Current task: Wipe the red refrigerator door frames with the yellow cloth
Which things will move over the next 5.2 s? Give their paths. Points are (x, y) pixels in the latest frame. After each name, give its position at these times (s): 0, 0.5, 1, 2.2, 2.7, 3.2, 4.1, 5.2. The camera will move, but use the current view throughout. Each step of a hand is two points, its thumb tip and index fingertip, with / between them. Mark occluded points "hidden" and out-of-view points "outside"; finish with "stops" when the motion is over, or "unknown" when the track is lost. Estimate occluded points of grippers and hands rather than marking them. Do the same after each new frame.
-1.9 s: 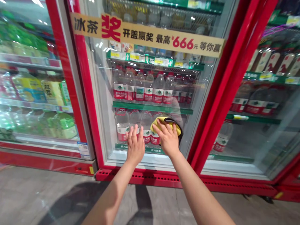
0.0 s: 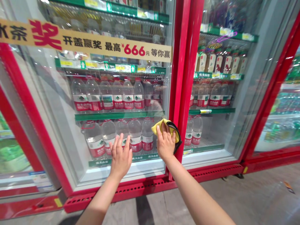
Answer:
yellow cloth with black trim: (167, 133) (158, 128) (145, 133) (121, 126) (98, 130) (82, 131) (55, 127) (40, 138)
left hand: (130, 150)/(130, 137) (129, 149)/(129, 137) (122, 146)/(116, 132) (94, 158)/(82, 143) (82, 164)/(70, 148) (73, 170)/(66, 155) (58, 177)/(49, 163) (62, 129)/(49, 115)
right hand: (160, 137)/(157, 124) (151, 134)/(149, 121) (139, 139)/(133, 129) (111, 134)/(101, 129) (86, 138)/(75, 135) (68, 143)/(60, 142) (45, 144)/(33, 143) (73, 133)/(90, 136)

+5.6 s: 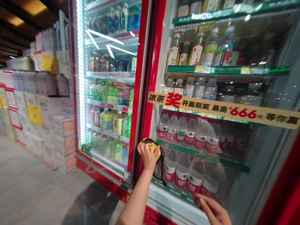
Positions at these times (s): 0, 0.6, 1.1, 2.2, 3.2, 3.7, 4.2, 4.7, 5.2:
yellow cloth with black trim: (153, 154) (149, 139) (157, 146) (181, 165) (213, 163) (209, 164) (236, 174) (254, 161) (281, 166)
left hand: (156, 146)/(150, 143) (159, 146)/(155, 136) (163, 157)/(162, 144) (183, 177)/(192, 167) (210, 177)/(224, 166) (209, 175)/(223, 161) (230, 179)/(252, 180) (250, 173)/(269, 166) (271, 169)/outside
right hand: (199, 196)/(193, 193) (194, 179)/(185, 163) (194, 178)/(185, 162) (217, 182)/(210, 171) (250, 187)/(248, 166) (251, 189)/(239, 177) (277, 194)/(263, 181) (299, 204)/(282, 184) outside

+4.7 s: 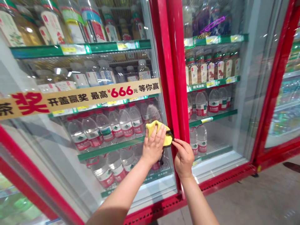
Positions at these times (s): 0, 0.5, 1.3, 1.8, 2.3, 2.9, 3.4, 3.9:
yellow cloth with black trim: (159, 134) (165, 131) (164, 148) (164, 140) (157, 146) (125, 136) (106, 143) (103, 153)
left hand: (160, 144)/(165, 132) (164, 136)/(175, 128) (164, 153)/(172, 145) (162, 143)/(170, 135) (154, 151)/(162, 144) (126, 149)/(134, 134) (115, 151)/(116, 137) (109, 159)/(110, 143)
right hand: (180, 149)/(171, 143) (194, 146)/(186, 139) (191, 145)/(184, 139) (185, 138)/(179, 130) (172, 143)/(166, 133) (160, 148)/(153, 137) (147, 153)/(140, 141) (139, 159)/(129, 148)

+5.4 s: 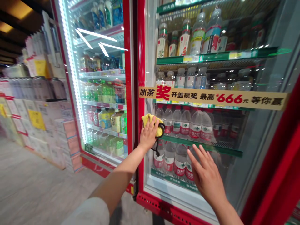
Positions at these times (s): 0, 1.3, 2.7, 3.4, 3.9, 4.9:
yellow cloth with black trim: (153, 126) (142, 147) (175, 123) (200, 111) (234, 118) (253, 132)
left hand: (154, 135)/(157, 122) (149, 147)/(140, 137) (178, 129)/(182, 114) (202, 125)/(209, 106) (225, 130)/(246, 113) (246, 135)/(274, 129)
right hand: (197, 166)/(187, 152) (193, 166)/(182, 153) (232, 151)/(228, 138) (243, 149)/(238, 136) (267, 154)/(261, 138) outside

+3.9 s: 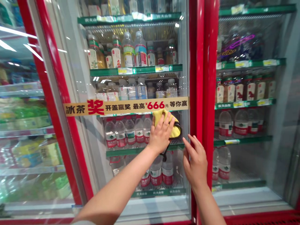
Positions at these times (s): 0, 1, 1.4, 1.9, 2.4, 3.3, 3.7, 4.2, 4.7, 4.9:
yellow cloth with black trim: (167, 124) (180, 133) (193, 129) (193, 124) (182, 94) (165, 95) (145, 96) (112, 100) (103, 112) (109, 107)
left hand: (164, 136)/(172, 119) (177, 136)/(190, 127) (190, 134)/(204, 124) (192, 133)/(203, 124) (181, 107)/(190, 87) (167, 110)/(171, 92) (148, 110)/(151, 92) (127, 110)/(121, 91) (116, 120)/(110, 100) (112, 120)/(113, 101)
right hand: (187, 150)/(182, 138) (208, 146)/(203, 135) (217, 147)/(215, 135) (218, 146)/(215, 135) (206, 146)/(203, 134) (195, 133)/(189, 118) (171, 104)/(160, 96) (153, 113)/(142, 105) (138, 123)/(127, 116) (127, 124)/(116, 116)

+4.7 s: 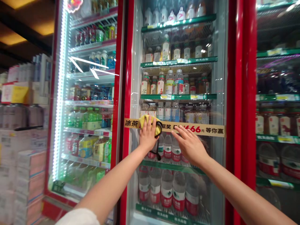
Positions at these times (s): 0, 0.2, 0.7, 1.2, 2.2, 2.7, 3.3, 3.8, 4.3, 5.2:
yellow cloth with black trim: (150, 126) (155, 123) (132, 120) (129, 119) (130, 114) (139, 110) (171, 117) (184, 116) (206, 107) (225, 107)
left hand: (157, 133)/(157, 118) (155, 133)/(159, 118) (143, 127)/(136, 115) (137, 121)/(129, 112) (141, 117)/(131, 108) (150, 116)/(142, 104) (171, 126)/(179, 112) (185, 124)/(194, 111) (206, 119)/(214, 109) (221, 113)/(237, 105)
right hand: (180, 140)/(171, 132) (171, 139)/(162, 131) (166, 140)/(156, 132) (164, 143)/(155, 136) (169, 145)/(160, 139) (188, 135)/(180, 130) (208, 134)/(199, 127) (220, 134)/(209, 127) (236, 138)/(224, 131) (237, 136)/(228, 129)

